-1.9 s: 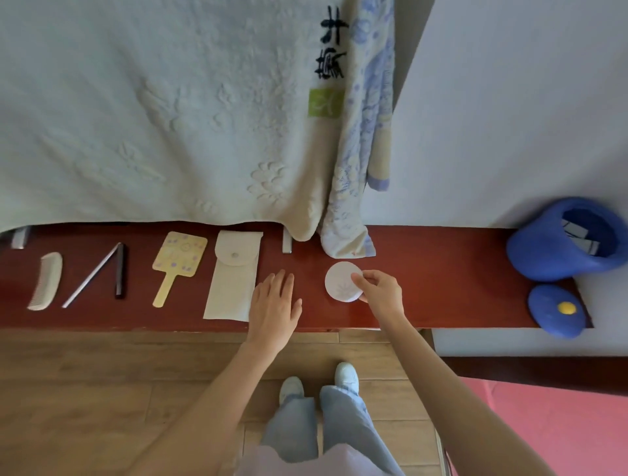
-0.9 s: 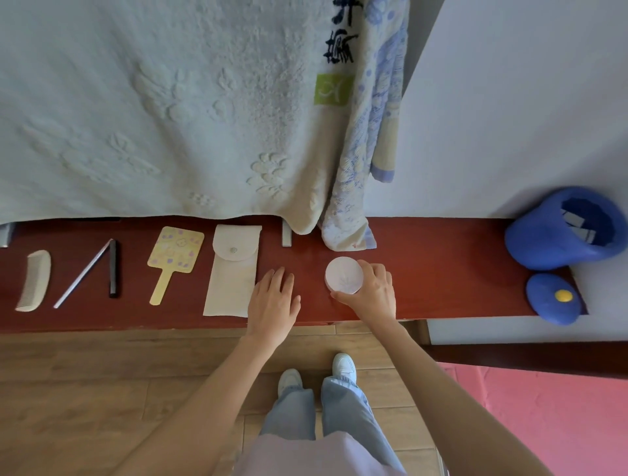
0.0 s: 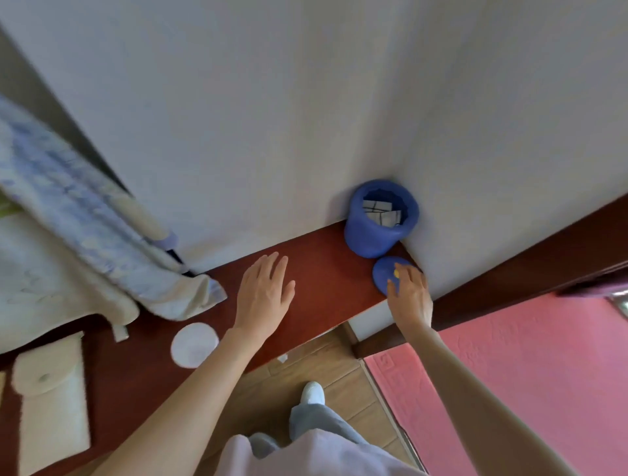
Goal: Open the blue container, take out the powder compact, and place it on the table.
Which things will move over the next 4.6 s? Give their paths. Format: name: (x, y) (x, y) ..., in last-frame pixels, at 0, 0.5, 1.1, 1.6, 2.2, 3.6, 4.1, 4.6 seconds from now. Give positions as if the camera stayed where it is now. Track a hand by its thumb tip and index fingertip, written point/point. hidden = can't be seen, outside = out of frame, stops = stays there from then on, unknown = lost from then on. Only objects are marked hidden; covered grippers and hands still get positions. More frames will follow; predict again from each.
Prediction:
round white powder compact: (194, 345) (194, 345) (194, 345) (194, 345) (194, 345) (194, 345) (192, 344) (162, 352)
blue lid with yellow knob: (391, 275) (390, 276) (412, 229) (383, 203) stops
left hand: (289, 279)/(279, 261) (362, 236)/(343, 219) (376, 227)/(353, 199) (377, 225)/(354, 201) (378, 224)/(354, 201) (141, 362)/(129, 338) (102, 397)/(93, 369) (101, 402)/(80, 354)
right hand: (391, 285)/(398, 270) (397, 273)/(398, 264) (420, 231)/(422, 223) (392, 199)/(390, 191) (386, 200)/(386, 193) (227, 333)/(235, 314) (177, 369)/(197, 320) (138, 373)/(173, 320)

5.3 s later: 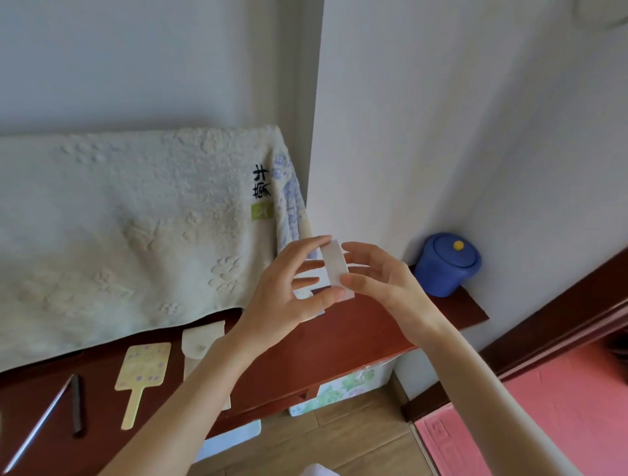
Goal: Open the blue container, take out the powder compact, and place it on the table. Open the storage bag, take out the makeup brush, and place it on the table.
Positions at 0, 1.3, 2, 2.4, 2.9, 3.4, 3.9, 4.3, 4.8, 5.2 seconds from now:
round white powder compact: (337, 270) (309, 290) (295, 315) (284, 348) (281, 359) (285, 350) stops
cream snap-flap brush pouch: (201, 351) (201, 351) (201, 351) (201, 351) (201, 351) (201, 351) (201, 351) (201, 351) (201, 351) (199, 364)
left hand: (346, 290)/(333, 238) (313, 320)/(299, 266) (306, 342)/(284, 287) (298, 364)/(278, 331) (293, 373)/(272, 344) (295, 369)/(278, 340) (251, 373)/(237, 354) (177, 414)/(160, 394) (207, 393)/(183, 367) (213, 389)/(197, 360)
right hand: (341, 278)/(340, 246) (349, 266)/(341, 264) (341, 271)/(335, 269) (335, 324)/(341, 313) (337, 370)/(341, 357) (336, 373)/(340, 358) (322, 362)/(321, 347) (262, 376)/(260, 362) (235, 382)/(243, 370) (237, 381)/(246, 368)

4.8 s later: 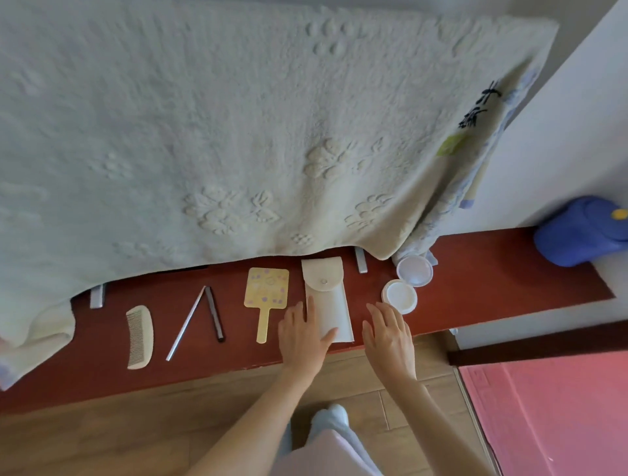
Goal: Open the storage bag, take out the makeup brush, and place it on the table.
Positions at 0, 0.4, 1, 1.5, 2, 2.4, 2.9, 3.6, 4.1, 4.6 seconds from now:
cream snap-flap brush pouch: (329, 299) (328, 298) (335, 297) (347, 248) (327, 249) (326, 276) (321, 283) (311, 274) (297, 282) (259, 297)
makeup brush in clear sleeve: hidden hidden hidden hidden hidden hidden hidden (450, 224) (458, 208) (345, 321)
left hand: (336, 325)/(308, 297) (339, 322)/(321, 293) (330, 317)/(327, 275) (340, 275)/(340, 204) (318, 278)/(320, 208) (309, 318)/(310, 252) (304, 314)/(306, 254) (298, 308)/(295, 248) (286, 315)/(276, 258) (255, 328)/(234, 277)
right hand: (371, 322)/(372, 311) (374, 322)/(375, 309) (348, 284)/(349, 261) (380, 216)/(384, 187) (392, 181)/(381, 176) (408, 176)/(413, 161) (363, 233)/(361, 223) (366, 206)/(398, 154) (430, 176)/(465, 140) (343, 295)/(345, 272)

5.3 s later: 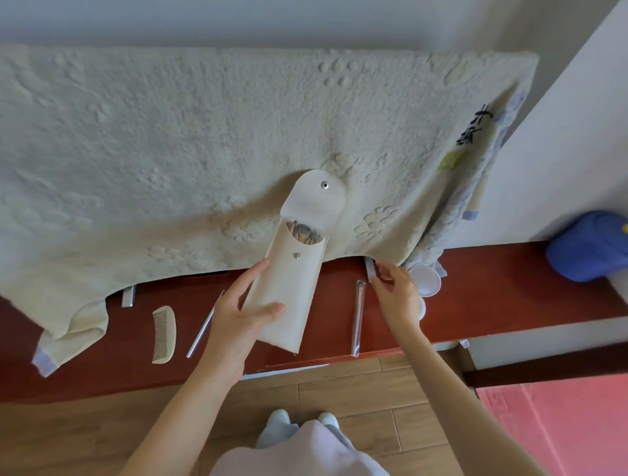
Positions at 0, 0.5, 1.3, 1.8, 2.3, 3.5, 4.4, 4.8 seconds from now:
cream snap-flap brush pouch: (290, 279) (325, 278) (326, 291) (322, 297) (274, 298) (326, 278) (317, 281) (329, 291)
makeup brush in clear sleeve: hidden hidden (374, 232) (389, 222) (341, 316) (338, 322) stops
left hand: (287, 306)/(271, 258) (319, 307)/(311, 256) (318, 320)/(317, 267) (309, 326)/(312, 277) (272, 331)/(256, 278) (316, 303)/(318, 250) (317, 300)/(309, 246) (329, 294)/(301, 237)
right hand: (373, 277)/(377, 265) (350, 234)/(352, 214) (389, 216)/(389, 209) (401, 206)/(427, 175) (342, 300)/(351, 273) (393, 220)/(393, 217) (341, 249)/(337, 243) (335, 261)/(341, 247)

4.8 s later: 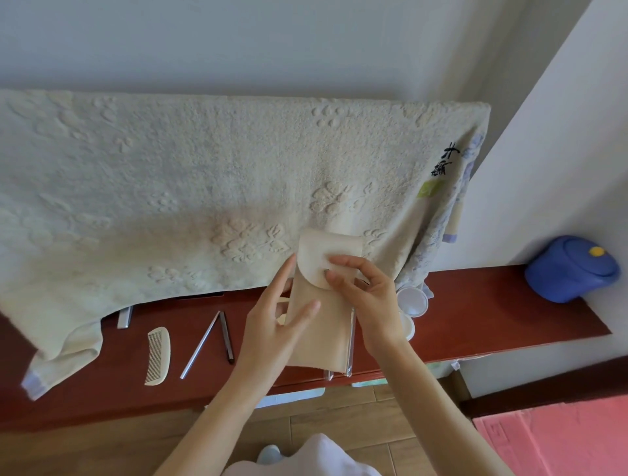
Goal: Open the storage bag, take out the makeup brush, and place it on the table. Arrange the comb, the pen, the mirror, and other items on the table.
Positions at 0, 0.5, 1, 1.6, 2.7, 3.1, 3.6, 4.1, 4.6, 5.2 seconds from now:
cream snap-flap brush pouch: (322, 302) (310, 314) (294, 357) (311, 336) stops
dark makeup pen: (228, 338) (228, 338) (228, 338) (228, 338) (228, 338) (228, 338) (228, 338) (224, 331) (158, 331) (161, 321)
left hand: (322, 303)/(297, 252) (305, 298)/(297, 268) (290, 340)/(285, 318) (306, 325)/(300, 309) (257, 369)/(254, 353) (182, 386)/(175, 370) (126, 349)/(128, 328) (144, 341)/(151, 317) (133, 327)/(141, 314) (95, 325)/(96, 319)
right hand: (328, 275)/(332, 262) (310, 287)/(315, 272) (356, 331)/(356, 323) (380, 355)/(380, 348) (349, 352)/(344, 341) (270, 351)/(267, 342) (217, 346)/(223, 329) (230, 340)/(235, 334) (171, 332)/(167, 319) (180, 317)/(180, 315)

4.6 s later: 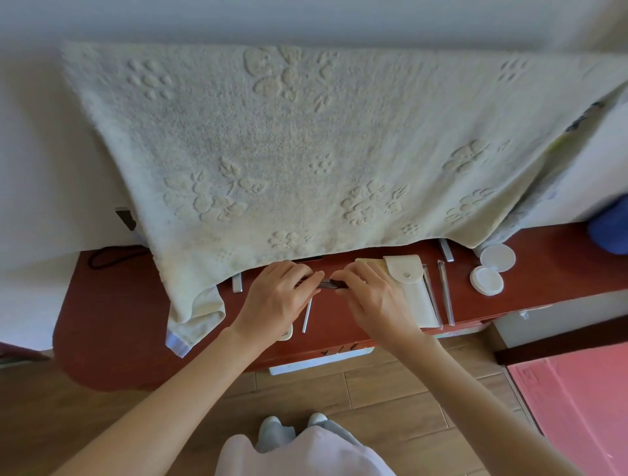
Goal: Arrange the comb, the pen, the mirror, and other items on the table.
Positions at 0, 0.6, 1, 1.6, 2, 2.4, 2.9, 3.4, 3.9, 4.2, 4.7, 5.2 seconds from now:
dark makeup pen: (336, 285) (332, 276) (368, 279) (351, 294) stops
short dark pen cap: hidden (285, 279) (281, 296) (287, 307) (313, 306) (336, 302) (342, 297) hidden hidden hidden (342, 301) (342, 301)
thin silver cosmetic pencil: (308, 312) (308, 312) (308, 312) (308, 312) (308, 312) (308, 312) (308, 312) (308, 312) (314, 298) (316, 291) (324, 261) (318, 254)
left hand: (314, 282)/(316, 270) (276, 282)/(273, 277) (293, 298)/(288, 289) (293, 306)/(288, 300) (318, 305)/(315, 301) (340, 300)/(337, 302) (343, 297)/(335, 292) (278, 293)/(275, 270) (255, 297)/(254, 277) (257, 297)/(257, 280) (302, 259)/(304, 250) (300, 247)/(298, 250)
right hand: (343, 286)/(338, 274) (347, 272)/(345, 271) (368, 289)/(370, 287) (353, 300)/(355, 301) (365, 300)/(370, 300) (387, 323)/(392, 312) (384, 319)/(386, 308) (329, 290)/(333, 280) (313, 300)/(321, 295) (322, 296)/(325, 295) (349, 262)/(349, 261) (332, 247)/(338, 249)

